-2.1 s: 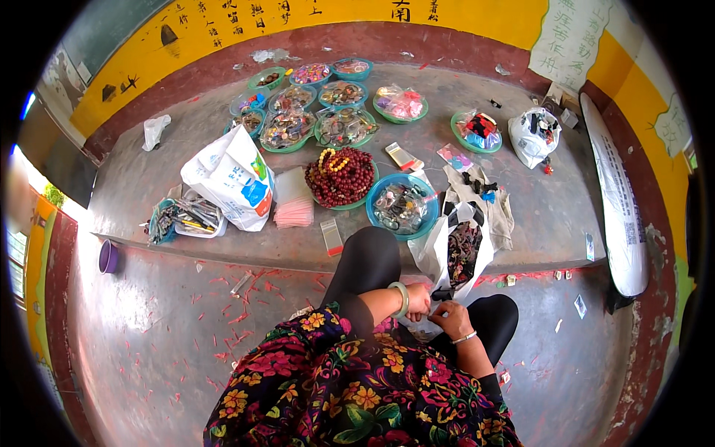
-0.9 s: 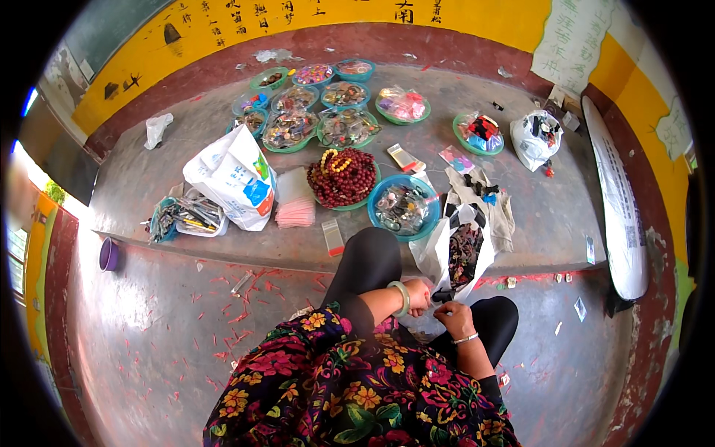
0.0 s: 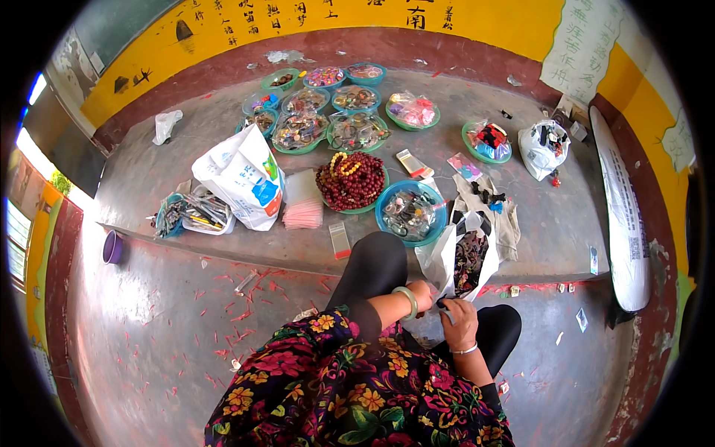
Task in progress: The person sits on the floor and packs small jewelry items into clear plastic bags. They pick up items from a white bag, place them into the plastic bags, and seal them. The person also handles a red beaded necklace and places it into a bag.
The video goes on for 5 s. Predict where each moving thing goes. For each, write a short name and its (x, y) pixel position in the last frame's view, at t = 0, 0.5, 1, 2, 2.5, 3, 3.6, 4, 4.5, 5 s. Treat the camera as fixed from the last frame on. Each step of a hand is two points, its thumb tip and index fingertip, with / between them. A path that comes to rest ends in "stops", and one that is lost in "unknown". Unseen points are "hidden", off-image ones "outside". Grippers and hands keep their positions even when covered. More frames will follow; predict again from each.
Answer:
small clear plastic bag with red strip: (427, 291) (424, 291) (424, 293) (428, 294) (438, 310) (440, 317) (435, 317) (436, 314) (434, 309) (436, 293)
left hand: (429, 308)/(431, 307) (426, 315)/(429, 300) (431, 314)/(427, 307) (436, 310)/(431, 308) (442, 311)/(434, 314) (441, 324)/(447, 317) (433, 324)/(435, 318) (434, 321)/(434, 314) (432, 317)/(435, 316) (434, 314)/(437, 313)
right hand: (444, 313)/(446, 303) (434, 319)/(435, 310) (437, 317)/(441, 311) (437, 321)/(438, 311) (429, 324)/(431, 317) (445, 314)/(446, 311) (437, 320)/(435, 317) (436, 318)/(434, 317) (439, 316)/(438, 313) (448, 313)/(449, 308)

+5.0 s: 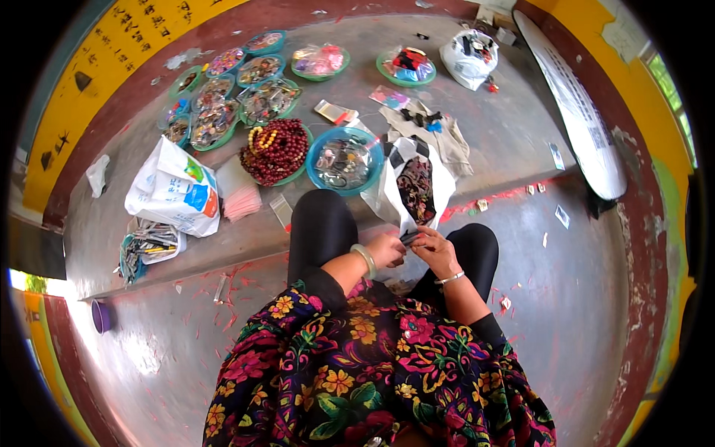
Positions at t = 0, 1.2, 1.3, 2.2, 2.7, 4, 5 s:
beaded bracelet with yellow charm: hidden hidden hidden (414, 200) (426, 215) (431, 235) (427, 232)
left hand: (402, 255)/(405, 253) (401, 239)/(401, 238) stops
right hand: (415, 251)/(415, 244) (421, 206)/(425, 201) (423, 211)/(428, 209) (415, 194)/(418, 196) (442, 198)/(436, 203) (432, 236)/(426, 227) (441, 227)/(436, 226)

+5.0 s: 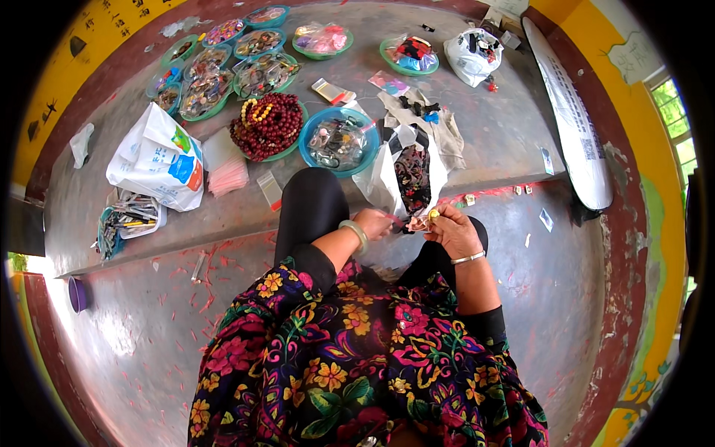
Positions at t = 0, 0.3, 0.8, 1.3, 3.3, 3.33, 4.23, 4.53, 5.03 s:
beaded bracelet with yellow charm: (422, 220) (406, 220) (405, 222) (402, 225) (404, 227) (404, 227) (399, 234) (399, 238) (397, 223)
left hand: (392, 223)/(394, 226) (396, 221)/(395, 227) (397, 223)/(398, 227) (399, 223)/(401, 227) (400, 239)/(404, 232) (400, 239)/(404, 232) (401, 245)/(403, 239) (401, 247)/(403, 243) (400, 229)/(404, 227)
right hand: (437, 216)/(432, 214) (417, 216)/(412, 213) (411, 223)/(408, 220) (412, 224)/(411, 221) (406, 231)/(407, 231) (406, 231)/(407, 231) (405, 236)/(404, 235) (402, 239)/(408, 239) (408, 231)/(410, 229)

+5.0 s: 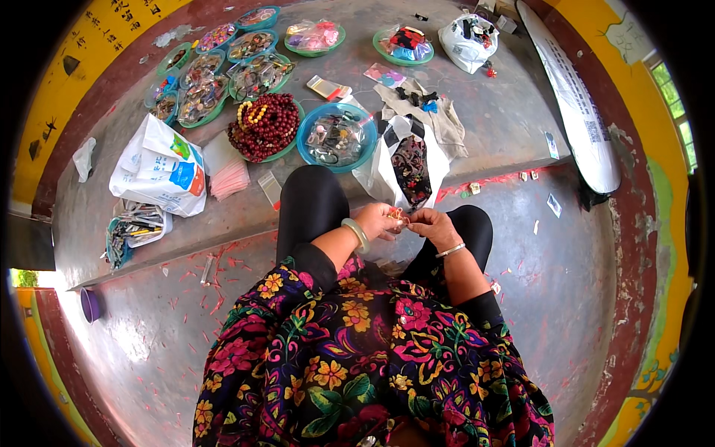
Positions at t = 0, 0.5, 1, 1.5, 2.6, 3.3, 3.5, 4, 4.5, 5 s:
small clear plastic bag with red strip: (385, 223) (383, 218) (375, 210) (380, 215) (385, 223) (389, 225) (387, 222) (396, 224) (404, 212) (403, 212)
beaded bracelet with yellow charm: (398, 216) (401, 217) (404, 221) (401, 229) (396, 230) (396, 228) (399, 228) (401, 226) (404, 209) (402, 210)
left hand: (401, 222)/(405, 219) (404, 228)/(408, 221) (405, 233)/(409, 225) (405, 227)/(410, 228) (402, 215)/(406, 222) (399, 211)/(405, 218) (401, 214)/(406, 221) (402, 211)/(405, 213) (400, 211)/(398, 205) (399, 213)/(397, 206)
right hand: (410, 224)/(411, 222) (412, 220)/(417, 215) (410, 225)/(412, 219) (411, 227)/(407, 223) (406, 236)/(400, 223) (401, 232)/(400, 222) (401, 235)/(401, 226) (403, 233)/(400, 231) (412, 214)/(412, 211) (411, 217)/(411, 211)

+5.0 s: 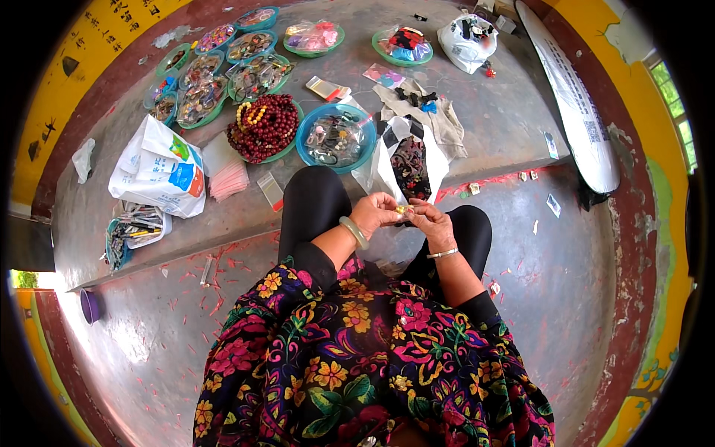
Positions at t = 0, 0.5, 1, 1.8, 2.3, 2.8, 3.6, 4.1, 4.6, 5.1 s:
small clear plastic bag with red strip: (403, 213) (406, 216) (407, 218) (414, 202) (413, 207) (414, 206) (414, 208) (412, 199) (412, 202) (413, 205)
left hand: (399, 214)/(397, 207) (402, 222)/(405, 221) (402, 222)/(405, 225) (400, 212)/(404, 215) (399, 216)/(400, 217) (405, 219)/(406, 222) (407, 223)/(408, 227) (402, 214)/(406, 219) stops

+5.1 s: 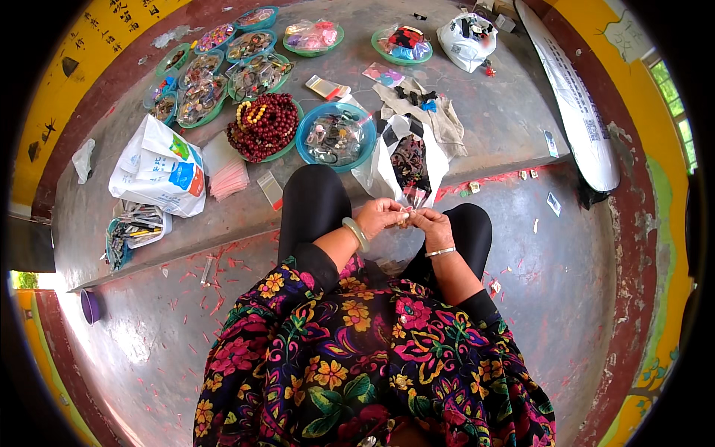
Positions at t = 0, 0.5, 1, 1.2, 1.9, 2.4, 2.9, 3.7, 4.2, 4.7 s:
small clear plastic bag with red strip: (413, 203) (411, 208) (413, 207) (412, 208) (406, 208) (402, 208) (402, 211) (400, 219) stops
left hand: (403, 213)/(405, 212) (400, 215)/(401, 216) (401, 217)/(403, 217) (400, 217)/(403, 217) (398, 204)/(402, 205) (395, 200)/(401, 202) (396, 207)/(402, 208) (399, 224)/(402, 226) stops

